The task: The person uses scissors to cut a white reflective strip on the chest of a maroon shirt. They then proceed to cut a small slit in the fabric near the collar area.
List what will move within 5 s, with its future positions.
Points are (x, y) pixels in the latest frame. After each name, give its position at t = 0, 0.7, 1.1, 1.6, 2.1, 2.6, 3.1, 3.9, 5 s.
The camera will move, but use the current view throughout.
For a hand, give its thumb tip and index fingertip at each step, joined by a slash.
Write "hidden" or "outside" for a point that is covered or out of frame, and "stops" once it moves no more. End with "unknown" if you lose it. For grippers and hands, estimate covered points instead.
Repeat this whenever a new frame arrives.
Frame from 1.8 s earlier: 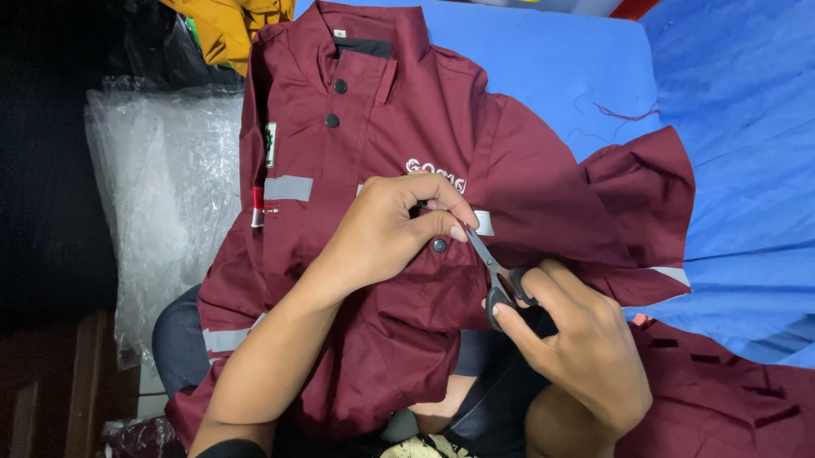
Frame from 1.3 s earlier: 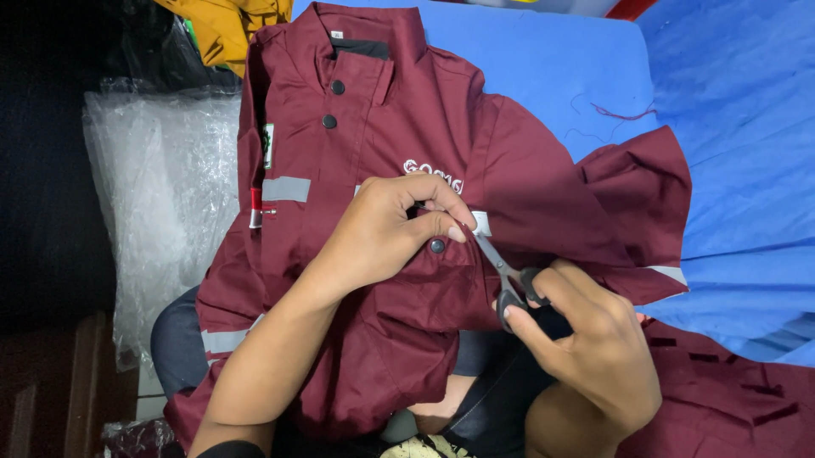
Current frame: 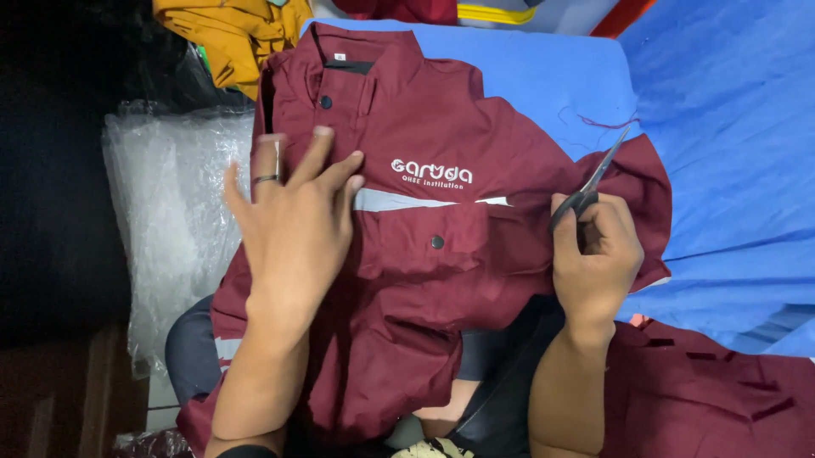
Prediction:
black-handled scissors: (588, 190) (597, 185) (597, 185) (576, 233) (470, 205) (460, 213) (438, 227) (554, 93) (537, 114)
left hand: (357, 181)/(360, 155) (352, 210)/(362, 194) (401, 233)/(378, 217) (442, 275)/(443, 231) (441, 216)/(427, 221) (438, 212)/(422, 224) (424, 205)/(418, 218) (420, 220)/(416, 229) (479, 278)/(420, 287)
right hand: (562, 198)/(571, 236) (575, 192)/(580, 226) (584, 198)/(580, 227) (544, 263)/(516, 255) (489, 265)/(477, 239) (436, 241)/(461, 260) (447, 250)/(454, 266) (570, 114)/(573, 124) (474, 243)/(469, 240)

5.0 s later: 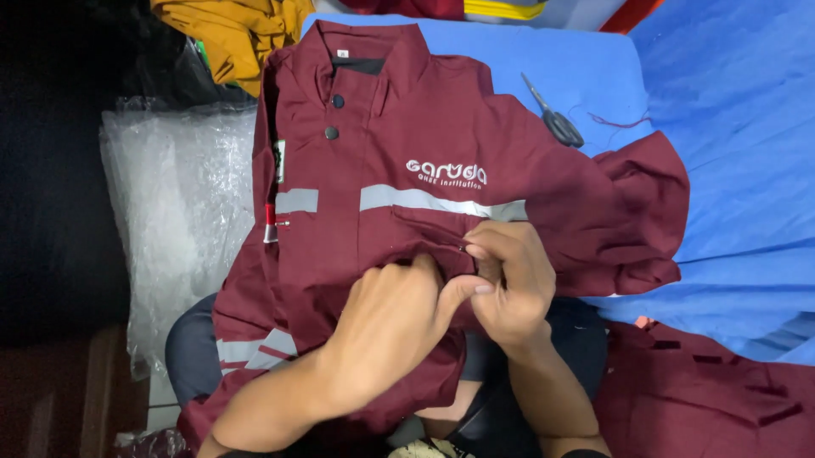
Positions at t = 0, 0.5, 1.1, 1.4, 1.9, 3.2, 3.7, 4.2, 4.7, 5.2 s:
left hand: (483, 283)/(422, 291) (453, 248)/(453, 305) (446, 268)/(434, 295) (441, 264)/(433, 296) (406, 287)/(397, 313) (402, 182)/(391, 166) (447, 237)/(441, 214) (483, 241)/(488, 224) (488, 232)/(494, 226) (476, 226)/(482, 226)
right hand: (479, 248)/(473, 244) (458, 237)/(452, 245) (474, 230)/(460, 245) (487, 221)/(472, 241) (493, 192)/(492, 186) (484, 214)/(483, 213) (509, 211)/(511, 210) (517, 206)/(514, 232) (511, 208)/(507, 229) (489, 233)/(502, 229)

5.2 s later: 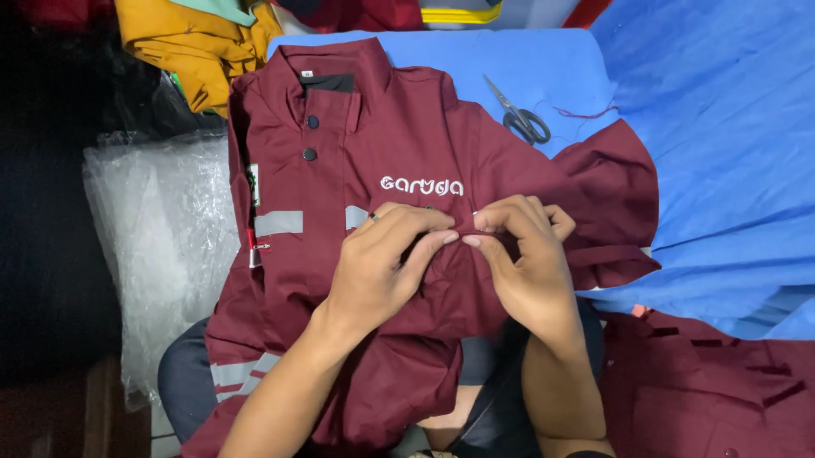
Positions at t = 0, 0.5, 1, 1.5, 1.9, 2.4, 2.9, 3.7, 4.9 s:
maroon shirt with reflective strips and white logo: (388, 233) (388, 233) (385, 235) (382, 237) (383, 238) (385, 241) (379, 248) stops
left hand: (446, 229)/(451, 228) (442, 229)/(452, 226) (442, 240)/(447, 232) (440, 237)/(441, 234) (435, 235)/(440, 231) (439, 230)/(445, 229) (428, 271)/(431, 267) (414, 255)/(416, 254) (423, 250)/(403, 263)
right hand: (463, 234)/(476, 230) (461, 233)/(467, 231) (457, 230)/(469, 217) (451, 226)/(455, 226) (453, 224)/(465, 212) (455, 228)/(482, 227) (458, 260)/(486, 286) (444, 255)/(473, 284) (437, 260)/(465, 293)

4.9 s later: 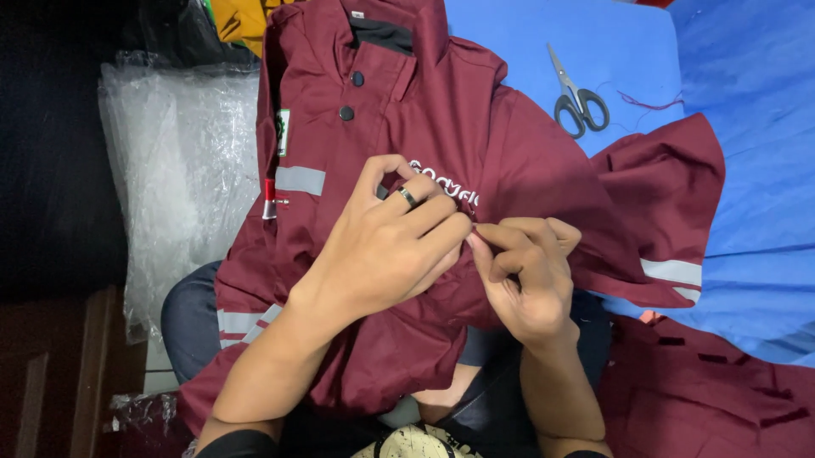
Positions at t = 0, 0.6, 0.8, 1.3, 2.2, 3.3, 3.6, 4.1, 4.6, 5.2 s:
left hand: (467, 222)/(442, 233) (449, 217)/(441, 229) (462, 220)/(468, 217) (471, 219)/(455, 231) (437, 201)/(415, 138) (461, 215)/(464, 220) (464, 206)/(452, 220) (450, 213)/(442, 217) (465, 205)/(448, 230) (452, 213)/(453, 207)
right hand: (473, 235)/(499, 274) (488, 227)/(509, 258) (487, 228)/(504, 263) (480, 233)/(495, 264) (519, 222)/(526, 230) (483, 231)/(499, 212) (477, 228)/(495, 211) stops

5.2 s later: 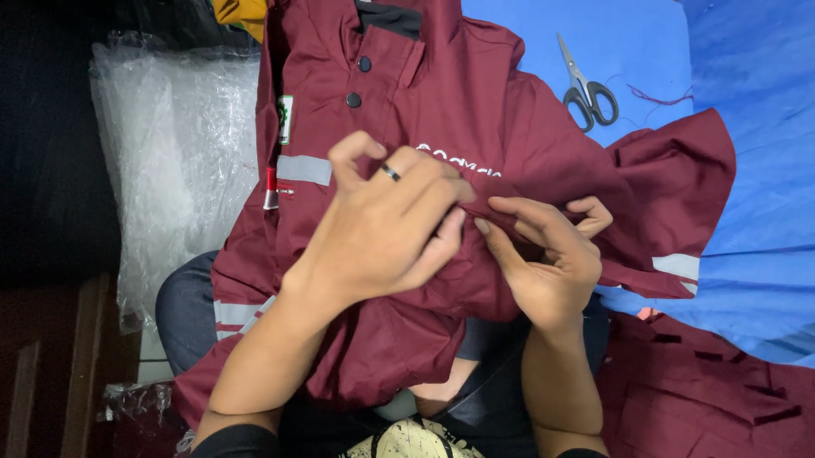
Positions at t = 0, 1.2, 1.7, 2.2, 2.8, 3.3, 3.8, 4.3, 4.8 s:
left hand: (459, 206)/(460, 200) (440, 183)/(432, 191) (477, 201)/(464, 220) (466, 194)/(447, 225) (435, 171)/(426, 191) (460, 194)/(440, 228) (413, 175)/(415, 185) (425, 183)/(422, 192) (415, 173)/(408, 188)

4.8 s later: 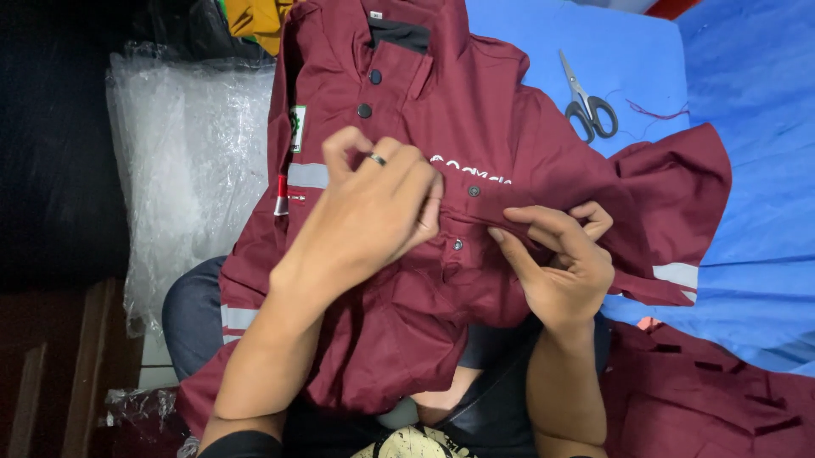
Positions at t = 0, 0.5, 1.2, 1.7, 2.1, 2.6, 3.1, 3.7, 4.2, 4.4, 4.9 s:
left hand: (426, 181)/(420, 195) (419, 185)/(414, 190) (371, 178)/(389, 192) (436, 186)/(422, 206) (432, 178)/(418, 199) (433, 178)/(428, 168) (440, 204)/(438, 204) (422, 193)/(419, 198) (447, 201)/(442, 203) (448, 195)/(433, 211) (412, 183)/(409, 191)
right hand: (494, 226)/(513, 218) (504, 221)/(528, 210) (505, 221)/(526, 209) (510, 221)/(534, 204) (456, 214)/(464, 201) (459, 223)/(475, 199) (460, 223)/(475, 190) stops

